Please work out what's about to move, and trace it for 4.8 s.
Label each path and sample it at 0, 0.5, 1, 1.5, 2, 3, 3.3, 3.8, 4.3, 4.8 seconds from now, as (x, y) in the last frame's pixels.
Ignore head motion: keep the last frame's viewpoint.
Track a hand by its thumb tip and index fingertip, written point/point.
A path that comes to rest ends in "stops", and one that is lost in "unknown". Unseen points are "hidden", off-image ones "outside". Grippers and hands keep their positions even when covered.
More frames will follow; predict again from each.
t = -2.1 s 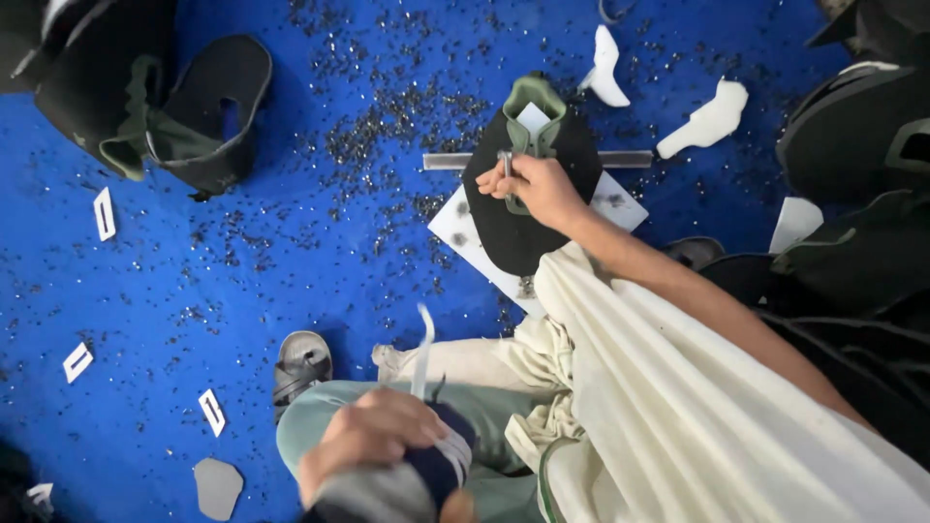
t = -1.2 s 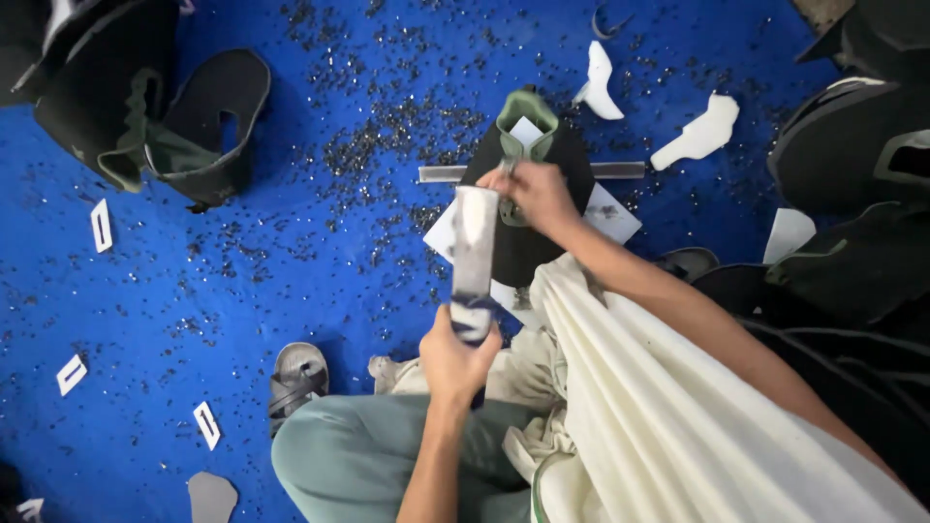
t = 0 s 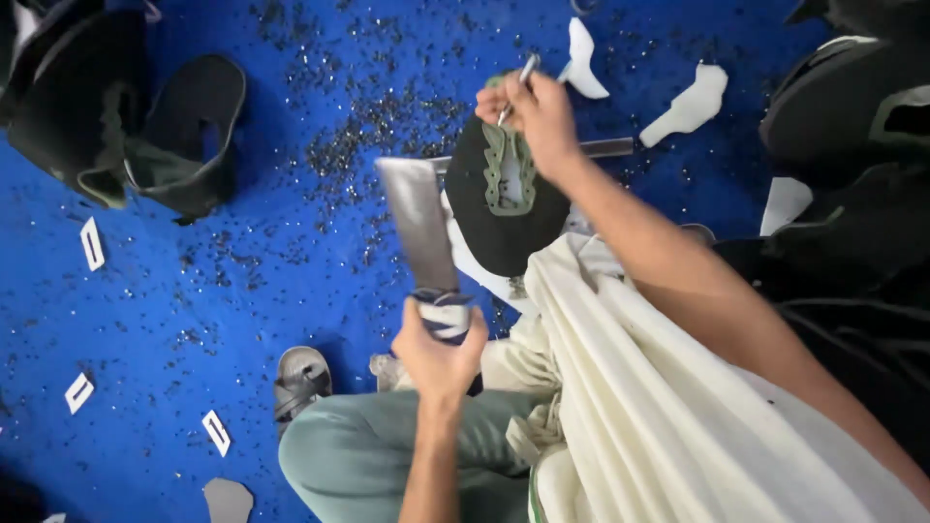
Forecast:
flat metal striking bar with wrapped handle: (427, 259) (459, 253) (464, 362) (464, 362) (464, 362) (457, 355) (455, 352) (365, 483) (371, 324) (441, 278)
small metal hole punch: (517, 90) (523, 102) (791, 48) outside (581, 174) (533, 171) (513, 178) (506, 206) (518, 169) (539, 114)
black shoe upper with green trim: hidden hidden outside outside (487, 212) (495, 194) stops
left hand: (479, 310)/(448, 305) (485, 305)/(455, 292) (464, 200)/(425, 180) (495, 241)/(445, 189) (456, 215)/(447, 215) (502, 341)/(477, 287) (474, 400)/(433, 353) (461, 395)/(424, 378) (462, 371)/(423, 361) (486, 337)/(457, 322)
right hand: (504, 99)/(493, 109) (512, 109)/(502, 115) (761, 40)/(768, 33) outside (559, 202)/(559, 139) (534, 191)/(531, 188) (506, 192)/(503, 195) (506, 213)/(484, 200) (510, 166)/(505, 169) (516, 144)/(511, 148)

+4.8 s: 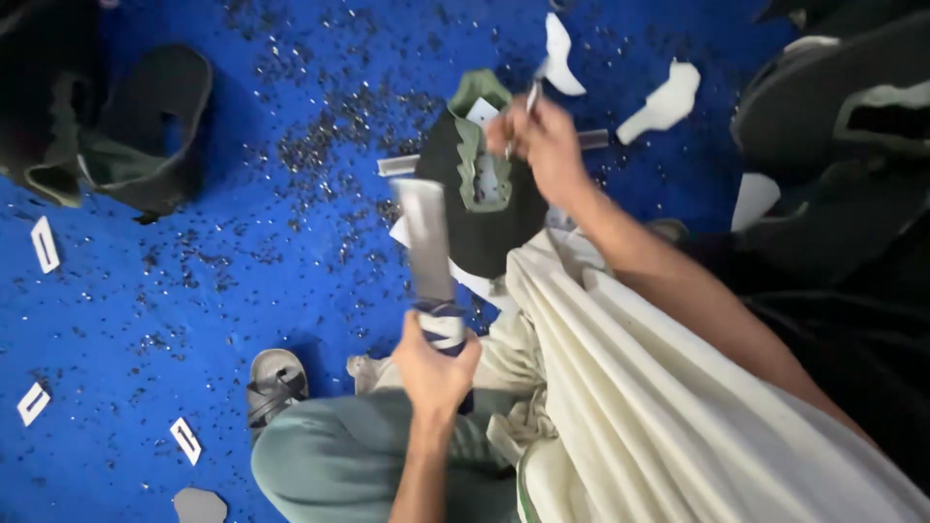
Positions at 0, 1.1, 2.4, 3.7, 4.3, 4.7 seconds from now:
flat metal striking bar with wrapped handle: (432, 273) (476, 221) (390, 507) (395, 420) (420, 306) (249, 421)
small metal hole punch: (529, 105) hidden (467, 164) (466, 159) (464, 161) (474, 107)
left hand: (475, 334)/(444, 319) (491, 296)/(461, 274) (389, 474)/(368, 462) (456, 305)/(430, 297) (461, 295)/(425, 285) (440, 386)/(412, 389)
right hand: (504, 136)/(499, 139) (500, 143)/(487, 139) (462, 174)/(451, 174) (467, 161)/(452, 154) (469, 149)/(456, 144) (468, 105)/(462, 111)

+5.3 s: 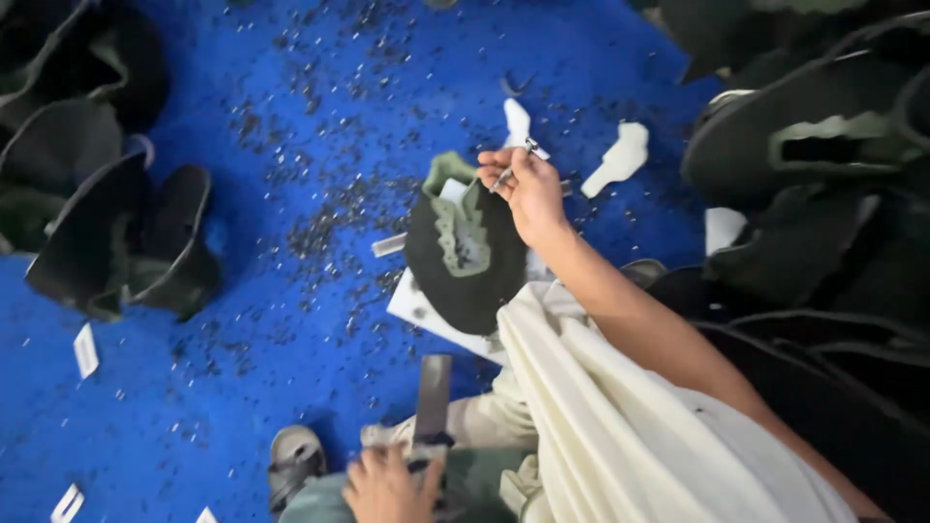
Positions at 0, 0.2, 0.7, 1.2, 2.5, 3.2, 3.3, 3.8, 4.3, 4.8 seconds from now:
flat metal striking bar with wrapped handle: (430, 429) (431, 438) (431, 438) (431, 438) (431, 438) (431, 438) (431, 438) (446, 426) outside (388, 371)
small metal hole punch: (513, 166) (640, 97) (622, 101) (493, 287) (524, 265) (563, 219) (549, 206) (482, 250) (482, 278) (478, 241)
black shoe upper with green trim: hidden (757, 4) (602, 117) (433, 322) (456, 271) (466, 268) stops
white square punching board: (482, 285) (482, 285) (482, 285) (482, 285) (482, 285) (486, 301) (488, 301) (471, 312) stops
long narrow metal strip: (472, 222) (472, 222) (472, 222) (472, 222) (472, 222) (466, 257) stops
left hand: (443, 453)/(396, 428) (438, 304)/(400, 295) (399, 272)/(350, 239) (413, 327)/(408, 330) (440, 300)/(400, 282) (447, 302)/(407, 277) (441, 309)/(398, 284) (473, 466)/(425, 430) (449, 509)/(362, 469) (457, 423)/(423, 418)
right hand: (520, 150)/(503, 160) (613, 104)/(610, 87) (602, 123)/(608, 120) (493, 329)/(454, 274) (513, 263)/(514, 235) (543, 224)/(548, 222) (530, 220)/(527, 216) (480, 264)/(476, 265) (481, 283)/(460, 272) (475, 240)/(471, 248)

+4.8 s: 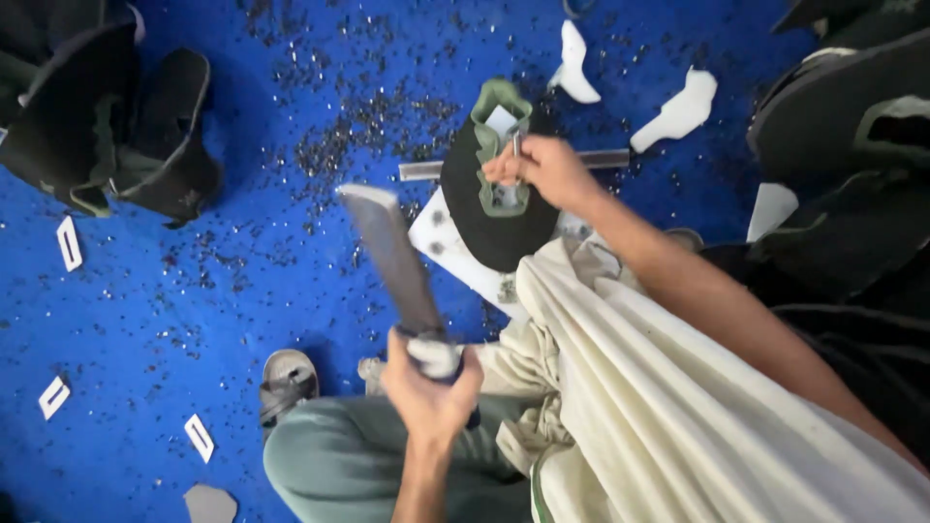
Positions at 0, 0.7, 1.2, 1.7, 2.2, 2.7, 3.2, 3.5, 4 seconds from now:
flat metal striking bar with wrapped handle: (404, 283) (395, 281) (438, 246) (469, 247) (416, 391) (461, 215) (420, 276) (433, 281) (416, 424)
small metal hole punch: (516, 153) (521, 130) (533, 98) (536, 95) (507, 135) (528, 114) (551, 91) (487, 157) (478, 196)
left hand: (471, 350)/(435, 339) (478, 344)/(436, 337) (487, 312)/(452, 304) (495, 304)/(466, 289) (479, 293)/(444, 288) (487, 279)/(448, 253) (471, 331)/(443, 319) (480, 335)/(451, 326) (476, 338)/(440, 321)
right hand: (513, 152)/(507, 160) (516, 131)/(509, 136) (520, 102)/(508, 111) (522, 103)/(515, 106) (494, 136)/(485, 125) (494, 154)/(486, 131) (532, 95)/(525, 111) (482, 167)/(478, 176) (472, 200)/(457, 187)

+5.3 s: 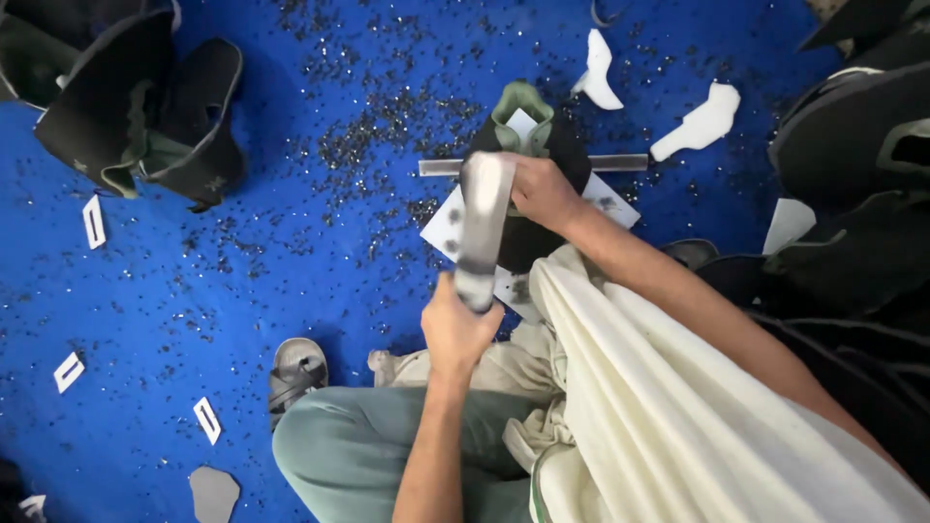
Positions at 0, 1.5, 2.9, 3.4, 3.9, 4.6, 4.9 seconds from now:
flat metal striking bar with wrapped handle: (481, 240) (497, 348) stops
small metal hole punch: hidden (623, 72) (564, 212) (586, 205) (602, 200) (641, 176) hidden
black shoe upper with green trim: hidden hidden (509, 251) (540, 172) (542, 175) (543, 104) (549, 101)
white square punching board: (529, 230) (529, 230) (529, 230) (529, 230) (529, 230) (556, 216) (552, 222)
left hand: (492, 309)/(463, 299) (442, 336)/(405, 305) (477, 231)/(467, 224) (487, 208)/(516, 178) (511, 254)/(523, 212) (497, 215)/(463, 177) (511, 138)/(465, 75)
right hand: (503, 172)/(485, 159) (624, 54)/(607, 51) (541, 243)/(530, 192) (597, 190)/(559, 157) (615, 205)/(591, 178) (655, 184)/(641, 151) (590, 143)/(609, 69)

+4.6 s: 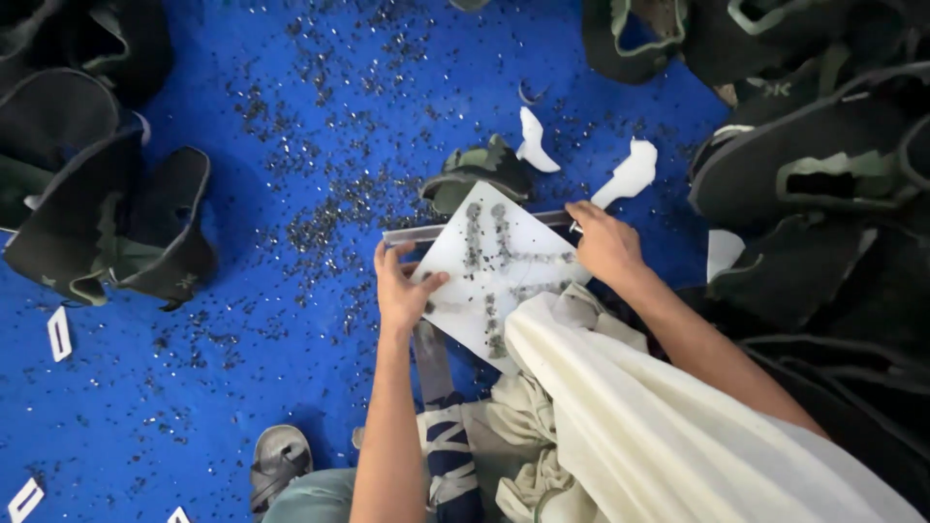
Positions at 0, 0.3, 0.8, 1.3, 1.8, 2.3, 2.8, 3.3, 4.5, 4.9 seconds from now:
flat metal striking bar with wrapped handle: (440, 407) (440, 407) (440, 407) (440, 407) (441, 392) (368, 356) (446, 334) (433, 376) (420, 356) (398, 317)
small metal hole punch: (574, 228) hidden hidden hidden (499, 225) (482, 237) (507, 200) (481, 249) (473, 210) (483, 176)
black shoe upper with green trim: (477, 174) (481, 171) (489, 243) (476, 241) stops
left hand: (448, 277)/(412, 245) (448, 207)/(399, 158) (474, 313)/(494, 271) (492, 343)/(501, 299) (474, 428)/(415, 384) (459, 455)/(369, 395) (479, 393)/(453, 379) (480, 378)/(446, 361) (476, 351)/(436, 327) (455, 387)/(414, 381)
right hand: (587, 234)/(570, 206) (521, 205)/(526, 142) (544, 276)/(521, 255) (535, 300)/(523, 266) (492, 235)/(490, 236) (482, 247)/(468, 237) (491, 213)/(489, 217) (485, 246)/(472, 242) (473, 213)/(460, 206) (478, 169)/(472, 173)

